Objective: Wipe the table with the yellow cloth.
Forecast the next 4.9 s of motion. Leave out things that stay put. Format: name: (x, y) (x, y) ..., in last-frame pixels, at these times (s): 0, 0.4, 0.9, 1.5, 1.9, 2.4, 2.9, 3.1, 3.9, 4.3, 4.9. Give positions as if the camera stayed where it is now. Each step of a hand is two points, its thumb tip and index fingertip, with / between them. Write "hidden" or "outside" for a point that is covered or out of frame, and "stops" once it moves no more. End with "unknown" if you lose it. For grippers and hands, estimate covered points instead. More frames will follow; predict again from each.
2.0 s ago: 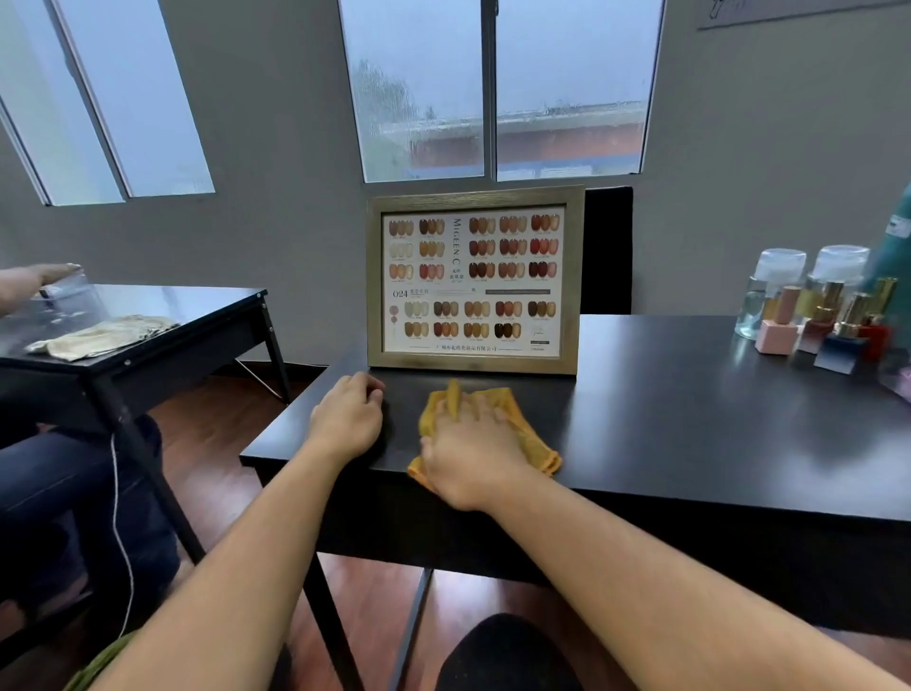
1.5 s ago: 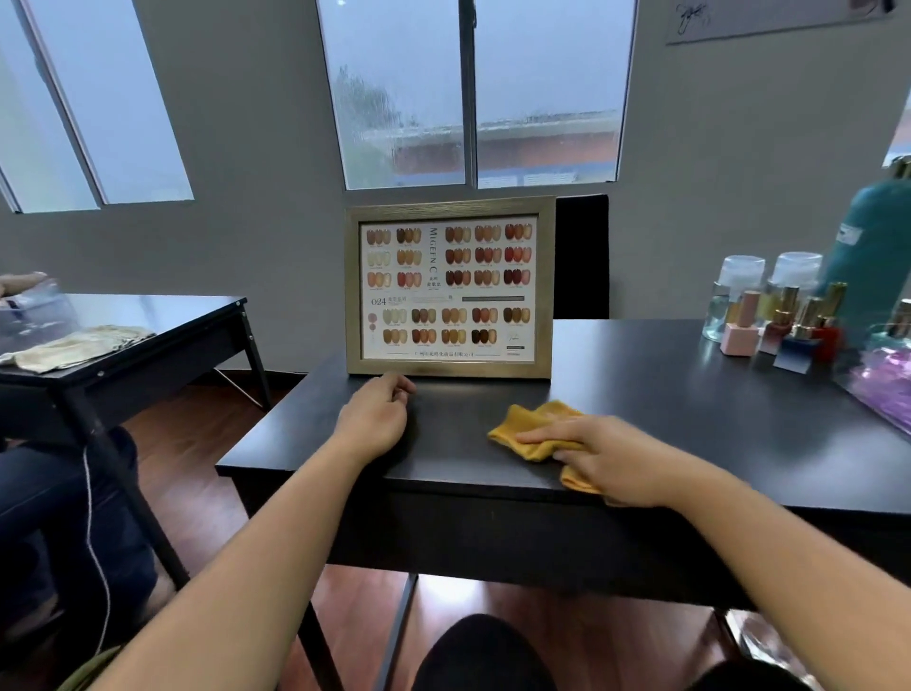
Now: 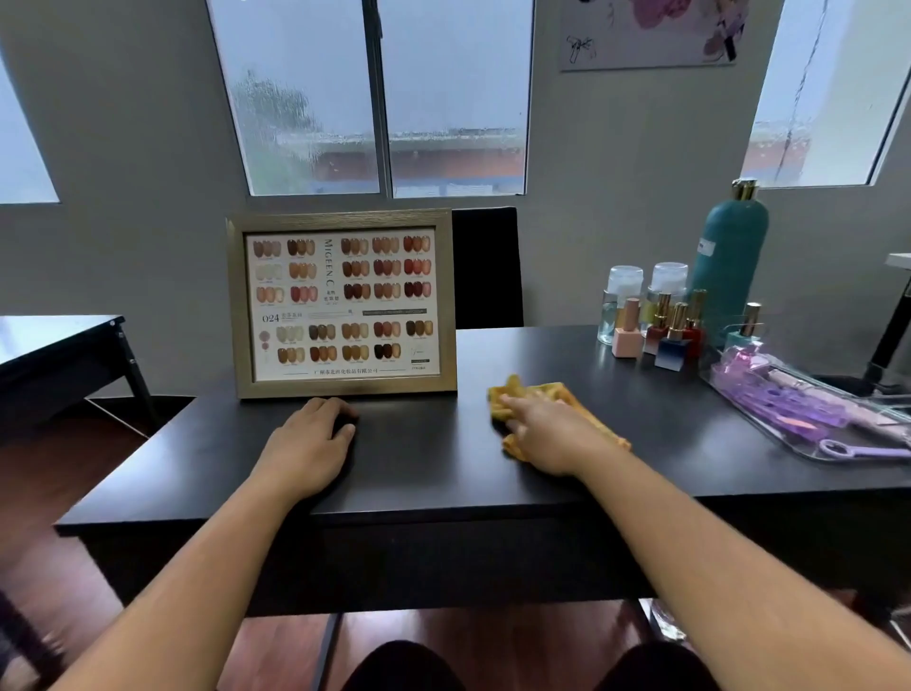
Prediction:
yellow cloth: (548, 413) (578, 423) (454, 444) (231, 455) (295, 437) (321, 442) (328, 452) (261, 461) (196, 466) (322, 445) (240, 461)
left hand: (350, 417)/(356, 407) (352, 417)/(356, 407) (205, 448)/(216, 434) (138, 469)/(141, 438) (136, 471)/(142, 439) (377, 408)/(329, 378) (351, 434)/(334, 404) (275, 444)/(270, 415) (215, 450)/(218, 421) (366, 437)/(323, 401) (258, 445)/(261, 416)
right hand: (506, 424)/(500, 389) (564, 430)/(539, 406) (399, 450)/(412, 419) (211, 475)/(190, 451) (275, 452)/(257, 430) (420, 422)/(413, 400) (430, 427)/(431, 406) (432, 426)/(433, 405) (431, 423)/(427, 403) (449, 411)/(437, 414) (544, 402)/(525, 412)

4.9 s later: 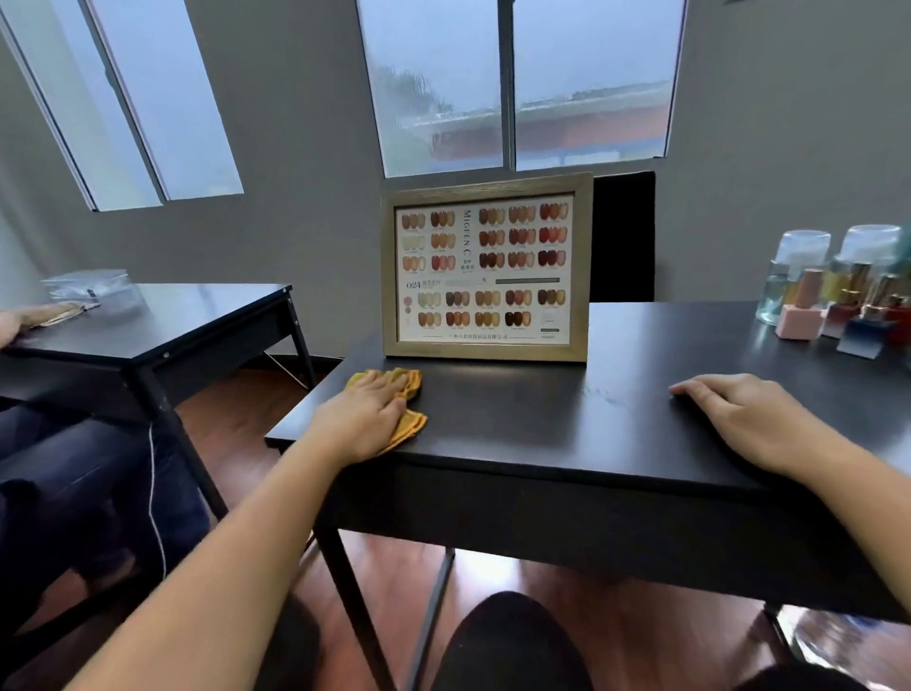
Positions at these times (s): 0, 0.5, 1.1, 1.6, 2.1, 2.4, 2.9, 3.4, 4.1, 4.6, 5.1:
yellow cloth: (389, 407) (591, 415) (529, 410) (548, 419) (472, 415) (483, 424) (427, 416) (420, 415) (410, 415) (401, 409) (369, 409)
left hand: (404, 395)/(404, 371) (641, 412)/(597, 376) (565, 394)/(558, 365) (580, 407)/(586, 375) (452, 354)/(443, 343) (463, 375)/(442, 377) (394, 376)/(370, 380) (388, 367)/(367, 372) (390, 392)/(382, 363) (378, 384)/(371, 360) (538, 350)/(529, 316)
right hand: (689, 380)/(665, 389) (736, 392)/(714, 393) (743, 390)/(719, 402) (721, 409)/(700, 394) (562, 383)/(560, 376) (483, 388)/(511, 386) (451, 380)/(456, 356) (416, 380)/(422, 359) (392, 408)/(415, 370) (393, 392)/(413, 365) (619, 341)/(609, 334)

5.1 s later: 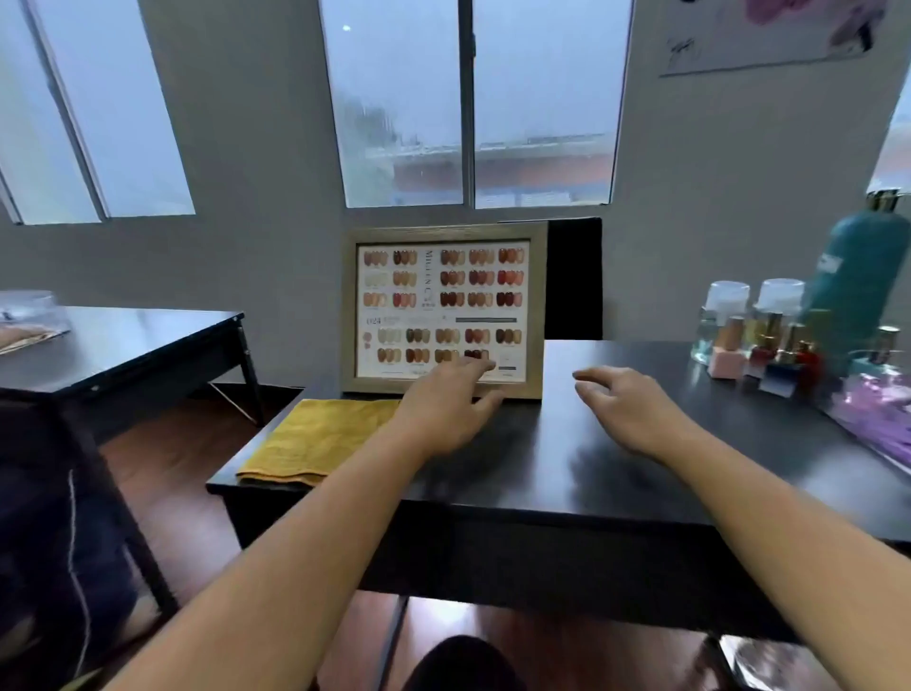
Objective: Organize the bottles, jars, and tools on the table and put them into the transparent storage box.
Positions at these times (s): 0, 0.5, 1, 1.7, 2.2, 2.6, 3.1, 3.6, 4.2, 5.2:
large teal bottle: (856, 285) (856, 285) (856, 285) (861, 276) (860, 272) (877, 253) stops
clear pump jar with bluish liquid: (719, 321) (719, 321) (719, 321) (719, 321) (719, 321) (719, 321) (733, 319) (750, 313) (758, 307) (793, 288)
clear pump jar with gold label: (773, 316) (773, 316) (773, 316) (789, 309) (786, 311) (801, 297) stops
rust red nail polish bottle: (760, 356) (760, 356) (760, 356) (760, 356) (760, 356) (760, 356) (760, 356) (760, 356) (760, 356) (782, 349)
bright red nail polish bottle: (807, 363) (807, 363) (807, 363) (807, 363) (807, 363) (807, 363) (807, 363) (807, 363) (807, 363) (825, 355)
turquoise nail polish bottle: (873, 366) (873, 366) (873, 366) (873, 366) (873, 366) (873, 366) (883, 369) (862, 351) (866, 346) (869, 346)
left hand: (502, 388)/(493, 353) (722, 356)/(705, 321) (816, 275)/(797, 242) (808, 289)/(797, 268) (814, 289)/(798, 265) (772, 268)/(750, 246) (747, 302)/(747, 280) (760, 298)/(757, 276) (759, 298)/(760, 270) (798, 312)/(798, 311)
right hand: (578, 380)/(569, 372) (822, 322)/(801, 320) (878, 236)/outside (838, 259)/(878, 217) (835, 260)/(873, 221) (893, 280)/(910, 270) (882, 341)/(881, 337) (879, 319)/(858, 321) (888, 309)/(861, 316) (835, 314)/(824, 307)

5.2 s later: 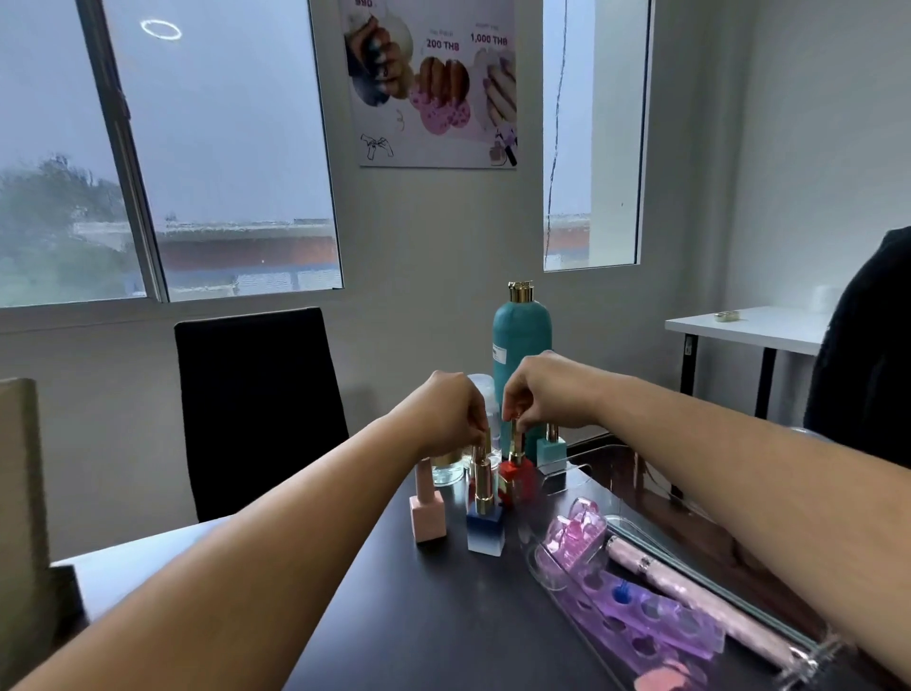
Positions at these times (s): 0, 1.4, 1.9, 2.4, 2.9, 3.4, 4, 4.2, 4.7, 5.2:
pink nail polish bottle: (427, 513) (427, 513) (427, 513) (427, 513) (435, 498) (446, 482) (450, 476) stops
navy blue nail polish bottle: (485, 524) (485, 524) (485, 524) (487, 526) (478, 490) (474, 475) (476, 470) (476, 470) (482, 477) (482, 477)
rust red nail polish bottle: (478, 479) (501, 461) stops
bright red nail polish bottle: (518, 476) (527, 456) stops
left hand: (480, 431)/(482, 428) (501, 414)/(500, 406) (449, 384)/(444, 372) (422, 479)/(431, 460) (422, 450)/(437, 446) (436, 439)/(447, 442) (444, 432)/(451, 430) (444, 431)/(453, 429) (447, 417)/(444, 405) (583, 514)/(560, 491)
right hand: (514, 427)/(504, 420) (523, 410)/(512, 400) (507, 385)/(500, 380) (473, 467)/(464, 456) (480, 436)/(465, 436) (475, 422)/(461, 426) (475, 420)/(462, 421) (475, 419)/(461, 421) (502, 408)/(490, 397) (644, 514)/(643, 504)

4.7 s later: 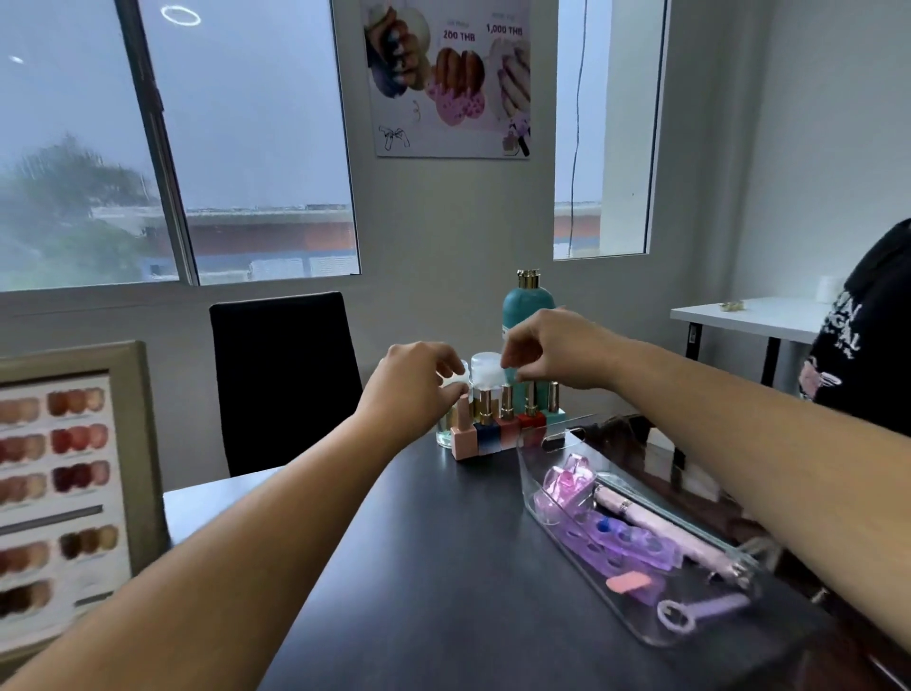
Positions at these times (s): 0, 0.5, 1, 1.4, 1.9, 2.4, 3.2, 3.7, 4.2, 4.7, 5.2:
transparent storage box: (638, 530) (638, 530) (631, 537) (634, 539) (581, 561) (576, 567) stops
white nail file: hidden (669, 507) (657, 525) (647, 541) (633, 563) (622, 560) (627, 577) (645, 602) stops
pink pen-shaped nail drill: (669, 531) (669, 531) (669, 531) (669, 531) (669, 531) (669, 531) (669, 531) (669, 531) (601, 583) (623, 604) (623, 604)
purple toe separator: (628, 539) (628, 539) (628, 539) (628, 539) (628, 539) (628, 539) (628, 539) (628, 539) (628, 539) (551, 576) (555, 577)
purple toe separator: (601, 557) (601, 557) (601, 557) (601, 557) (601, 557) (601, 557) (601, 557) (601, 557) (601, 557) (601, 557) (517, 575)
left hand: (463, 383)/(461, 374) (576, 463)/(558, 446) (567, 479)/(549, 450) (565, 462)/(546, 450) (522, 496)/(501, 468) (506, 495)/(485, 468) (515, 505)/(501, 448) stops
right hand: (510, 377)/(500, 368) (627, 465)/(627, 458) (637, 498)/(638, 484) (651, 488)/(643, 487) (595, 524)/(583, 499) (593, 510)/(570, 498) (598, 507)/(582, 501) (589, 541)/(583, 528) (553, 520)/(589, 520) (512, 561)/(546, 540) (529, 557)/(554, 536)

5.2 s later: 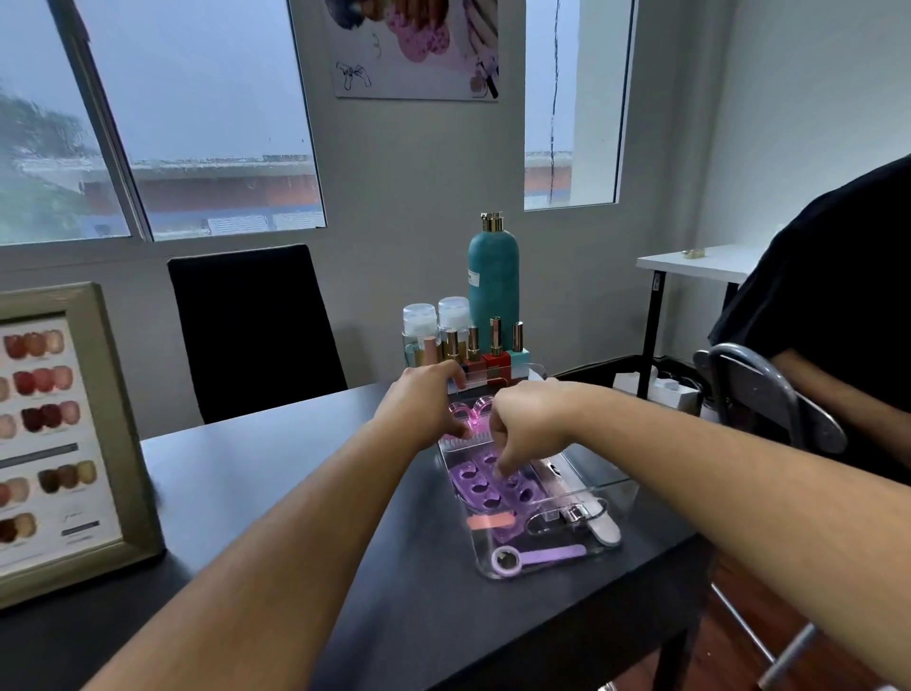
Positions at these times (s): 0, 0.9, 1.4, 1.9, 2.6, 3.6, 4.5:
small coral manicure tool: (491, 520) (491, 520) (473, 499) (506, 488) (512, 527) stops
right hand: (488, 472)/(510, 451) (498, 503)/(492, 466) (477, 501)/(461, 480) (498, 485)/(496, 482) (533, 494)/(508, 462) (518, 482)/(522, 451) (512, 482)/(495, 454)

